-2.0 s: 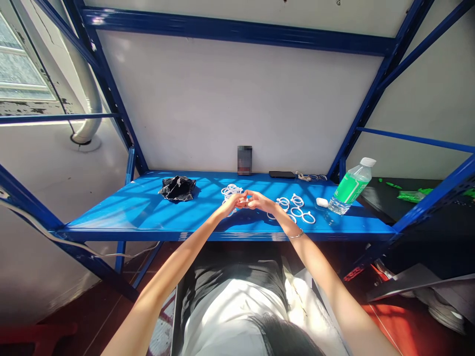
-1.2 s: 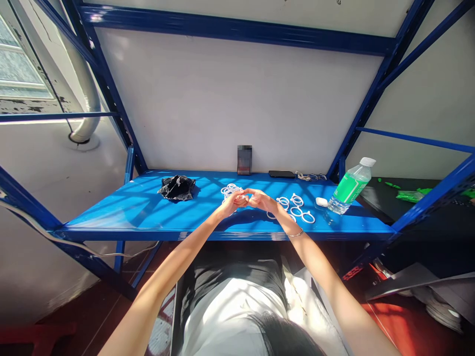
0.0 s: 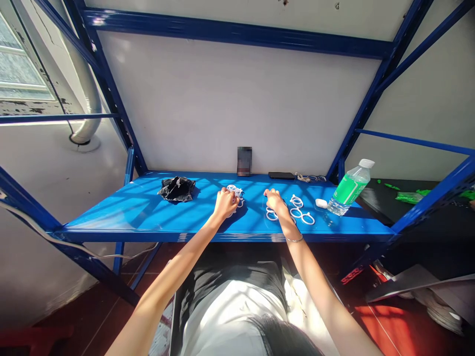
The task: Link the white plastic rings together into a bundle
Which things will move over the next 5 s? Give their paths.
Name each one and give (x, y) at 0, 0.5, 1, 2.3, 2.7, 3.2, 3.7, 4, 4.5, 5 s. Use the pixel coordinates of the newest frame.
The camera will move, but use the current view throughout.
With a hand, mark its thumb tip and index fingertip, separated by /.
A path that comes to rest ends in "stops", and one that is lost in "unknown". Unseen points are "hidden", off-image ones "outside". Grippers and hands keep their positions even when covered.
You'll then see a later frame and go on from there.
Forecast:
white plastic ring: hidden (254, 198) (249, 200) (246, 206) stops
white plastic ring: (297, 203) (297, 203) (297, 203) (297, 203) (297, 203) (297, 203) (282, 200) (274, 199) (260, 196) (249, 201)
left hand: (238, 198)/(235, 202) (242, 199)/(241, 198) (248, 199)/(247, 201) (248, 197)/(246, 207) (245, 200)/(244, 204) (240, 199)/(240, 201) (240, 199)/(240, 200) (239, 199)/(240, 199) (245, 199)/(244, 199) (250, 200)/(250, 202)
right hand: (264, 200)/(262, 197) (251, 199)/(246, 192) (247, 198)/(245, 190) (248, 199)/(242, 196) (263, 194)/(261, 189) (274, 194)/(275, 193) (273, 200)/(271, 194) (273, 199)/(265, 192) (260, 193)/(254, 185) (250, 200)/(246, 193)

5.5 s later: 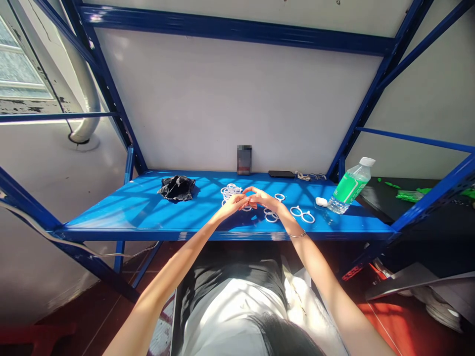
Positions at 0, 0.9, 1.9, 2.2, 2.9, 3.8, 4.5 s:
white plastic ring: (279, 197) (279, 197) (261, 194) (256, 194) (245, 200) stops
left hand: (252, 197)/(256, 205) (245, 193)/(244, 204) (238, 196)/(240, 194) (245, 198)/(247, 193) (245, 195)/(244, 197) (249, 198)/(246, 202) (246, 198)/(238, 205)

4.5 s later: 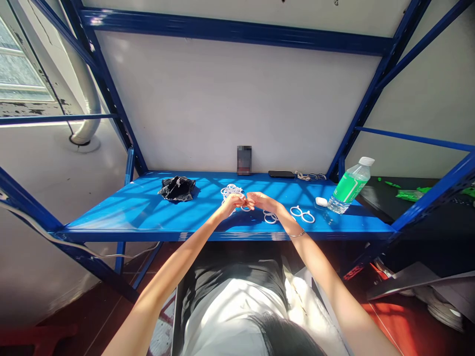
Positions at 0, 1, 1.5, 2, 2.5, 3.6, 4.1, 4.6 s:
white plastic ring: (268, 212) (268, 212) (256, 198) (257, 197) (251, 199) (245, 199) stops
left hand: (246, 198)/(238, 206) (245, 201)/(247, 200) (245, 202)/(247, 202) (245, 200)/(248, 198) (250, 204)/(254, 200) (247, 197)/(245, 200) (249, 197)/(247, 204) unknown
right hand: (246, 195)/(252, 204) (253, 195)/(250, 196) (252, 196)/(255, 196) (255, 199)/(251, 192) (250, 193)/(248, 189) (246, 197)/(246, 201) (246, 198)/(248, 200) (247, 205)/(248, 204)

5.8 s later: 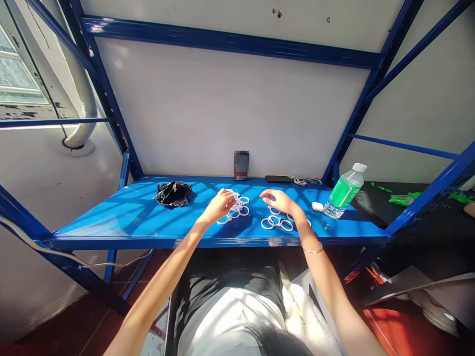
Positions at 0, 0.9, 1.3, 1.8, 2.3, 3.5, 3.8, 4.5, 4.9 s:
white plastic ring: (275, 210) (252, 207) (244, 208) (243, 206) (248, 207) hidden hidden hidden hidden
white plastic ring: (267, 223) (267, 223) (267, 223) (267, 223) hidden (264, 218) (254, 213) (250, 207) (249, 209)
left hand: (238, 201)/(235, 207) (242, 210)/(240, 209) (246, 208)/(242, 210) (247, 208)/(246, 213) (245, 204)/(239, 214) (235, 208)/(239, 204) (249, 212)/(249, 208) (251, 205)/(253, 211) (249, 205)/(250, 210)
right hand: (262, 200)/(259, 199) (252, 203)/(254, 205) (240, 205)/(245, 207) (244, 210)/(247, 213) (246, 200)/(257, 212) (265, 214)/(266, 215) (252, 208)/(253, 209) (248, 202)/(248, 200) (247, 200)/(249, 206)

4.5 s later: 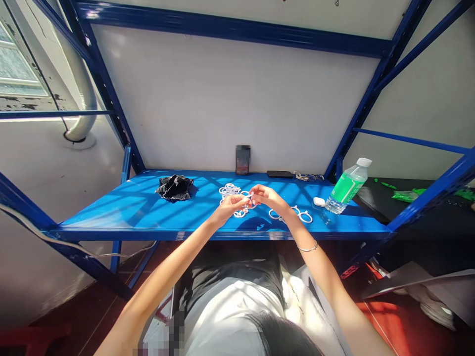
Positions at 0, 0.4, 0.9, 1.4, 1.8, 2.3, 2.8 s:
left hand: (252, 199)/(254, 206) (250, 199)/(252, 204) (250, 195)/(250, 203) (252, 199)/(255, 209) (251, 200)/(251, 212) (246, 197)/(241, 209) (231, 201)/(234, 201)

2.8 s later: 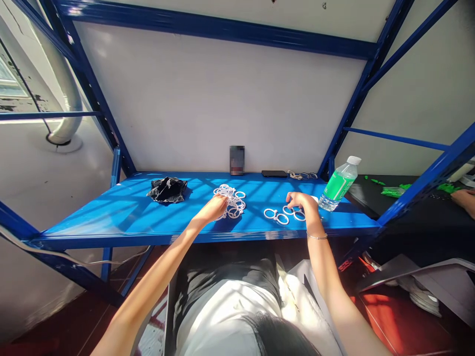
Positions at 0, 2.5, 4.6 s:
white plastic ring: (289, 210) (244, 205) hidden
left hand: (227, 202)/(230, 202) (240, 194)/(228, 210) (231, 198)/(236, 195)
right hand: (287, 208)/(286, 202) (246, 210)/(254, 211) unknown

